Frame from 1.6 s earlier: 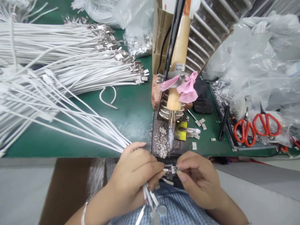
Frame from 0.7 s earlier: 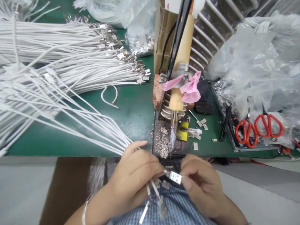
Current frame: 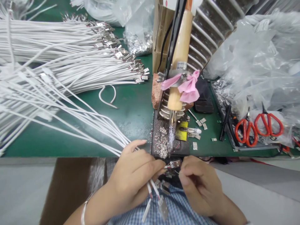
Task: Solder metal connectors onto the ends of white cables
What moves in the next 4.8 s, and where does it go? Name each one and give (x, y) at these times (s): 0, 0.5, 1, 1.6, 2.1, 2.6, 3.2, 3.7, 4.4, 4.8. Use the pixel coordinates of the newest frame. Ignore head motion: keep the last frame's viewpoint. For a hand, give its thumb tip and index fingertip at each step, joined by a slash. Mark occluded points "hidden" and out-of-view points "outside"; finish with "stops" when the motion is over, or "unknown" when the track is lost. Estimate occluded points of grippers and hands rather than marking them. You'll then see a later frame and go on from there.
left hand: (156, 168)/(166, 169) (155, 161)/(163, 162) (155, 160)/(162, 161) (155, 161)/(162, 161) (155, 162)/(163, 162) (156, 161)/(163, 161) (155, 160)/(163, 161) (156, 162)/(163, 163) (157, 163)/(165, 164) (157, 164)/(166, 164)
right hand: (183, 177)/(182, 179) (181, 168)/(178, 170) (179, 165)/(176, 168) (178, 165)/(176, 168) (175, 164)/(174, 169) (177, 164)/(176, 168) (178, 163)/(176, 168) (177, 168)/(173, 172) (177, 166)/(177, 171) (184, 167)/(181, 168)

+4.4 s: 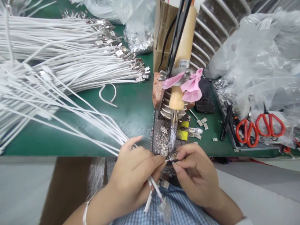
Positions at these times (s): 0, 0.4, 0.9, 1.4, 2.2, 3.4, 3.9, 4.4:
bunch of white cables with metal connectors: (104, 128) (104, 127) (104, 127) (103, 127) (103, 127) (104, 125) (111, 126) (100, 124)
red-handled scissors: (248, 128) (248, 128) (248, 128) (248, 128) (248, 128) (248, 128) (246, 125) (261, 153)
right hand: (178, 166)/(178, 171) (185, 167)/(182, 168) (180, 165)/(180, 168) (179, 166)/(178, 170) (178, 166)/(178, 171) (201, 157)/(204, 160) (245, 126)/(252, 125) (238, 158)/(244, 148)

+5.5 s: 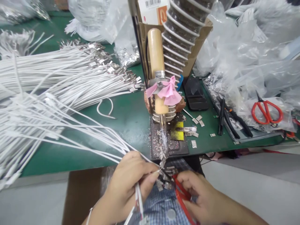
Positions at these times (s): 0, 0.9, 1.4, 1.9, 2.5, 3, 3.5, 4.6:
bunch of white cables with metal connectors: (99, 139) (77, 143) (92, 142) (101, 140) (99, 140) (100, 140) (89, 141) (100, 140)
red-handled scissors: (179, 189) (131, 188) (188, 162) (247, 136) (186, 185) (185, 183) (140, 191) (244, 118)
left hand: (153, 175)/(159, 178) (107, 166)/(117, 174) (149, 176)/(155, 179) (158, 175)/(166, 175) (157, 175)/(164, 173) (157, 175)/(162, 175) (110, 177)/(117, 189) (156, 178)/(166, 180)
right hand: (180, 203)/(176, 189) (123, 213)/(126, 188) unknown

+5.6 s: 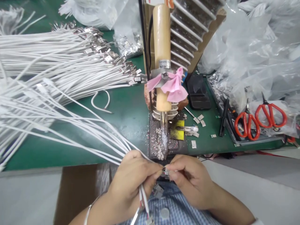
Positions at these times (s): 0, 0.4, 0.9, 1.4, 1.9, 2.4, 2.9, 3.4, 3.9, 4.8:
left hand: (154, 173)/(164, 174) (155, 170)/(163, 173) (156, 166)/(161, 169) (156, 163)/(160, 168) (156, 162)/(161, 167) (156, 163)/(161, 168) (155, 164)/(161, 168) (156, 171)/(162, 175) (158, 172)/(163, 174) (154, 169)/(162, 171)
right hand: (172, 174)/(166, 176) (177, 171)/(168, 168) (176, 170)/(173, 172) (178, 170)/(174, 173) (176, 167)/(173, 172) (176, 168)/(172, 174) (176, 171)/(173, 175) (180, 178)/(177, 183) (167, 221)/outside (180, 169)/(181, 170)

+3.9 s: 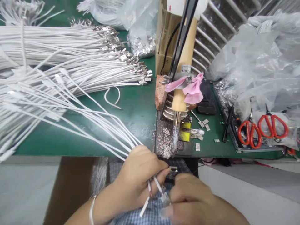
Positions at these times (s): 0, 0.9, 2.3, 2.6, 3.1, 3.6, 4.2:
right hand: (173, 215)/(166, 218) (185, 168)/(187, 168) (180, 168)/(181, 169) (180, 167)/(181, 169) (181, 165)/(181, 166) (184, 167)/(186, 170) (158, 203)/(157, 211)

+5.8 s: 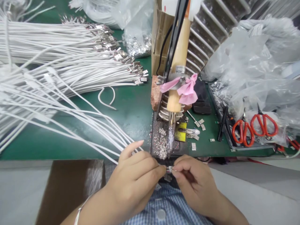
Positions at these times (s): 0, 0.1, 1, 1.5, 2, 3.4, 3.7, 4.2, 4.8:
left hand: (152, 170)/(167, 173) (152, 170)/(166, 173) (156, 165)/(166, 167) (155, 163)/(165, 164) (156, 162)/(165, 164) (152, 164)/(165, 167) (153, 164)/(165, 168) (152, 164)/(165, 168) (154, 162)/(164, 165)
right hand: (175, 173)/(173, 175) (175, 173)/(174, 176) (180, 171)/(179, 173) (178, 166)/(175, 168) (176, 165)/(175, 170) (178, 169)/(176, 175) (178, 169)/(177, 175) (177, 170)/(175, 177) (177, 168)/(178, 173)

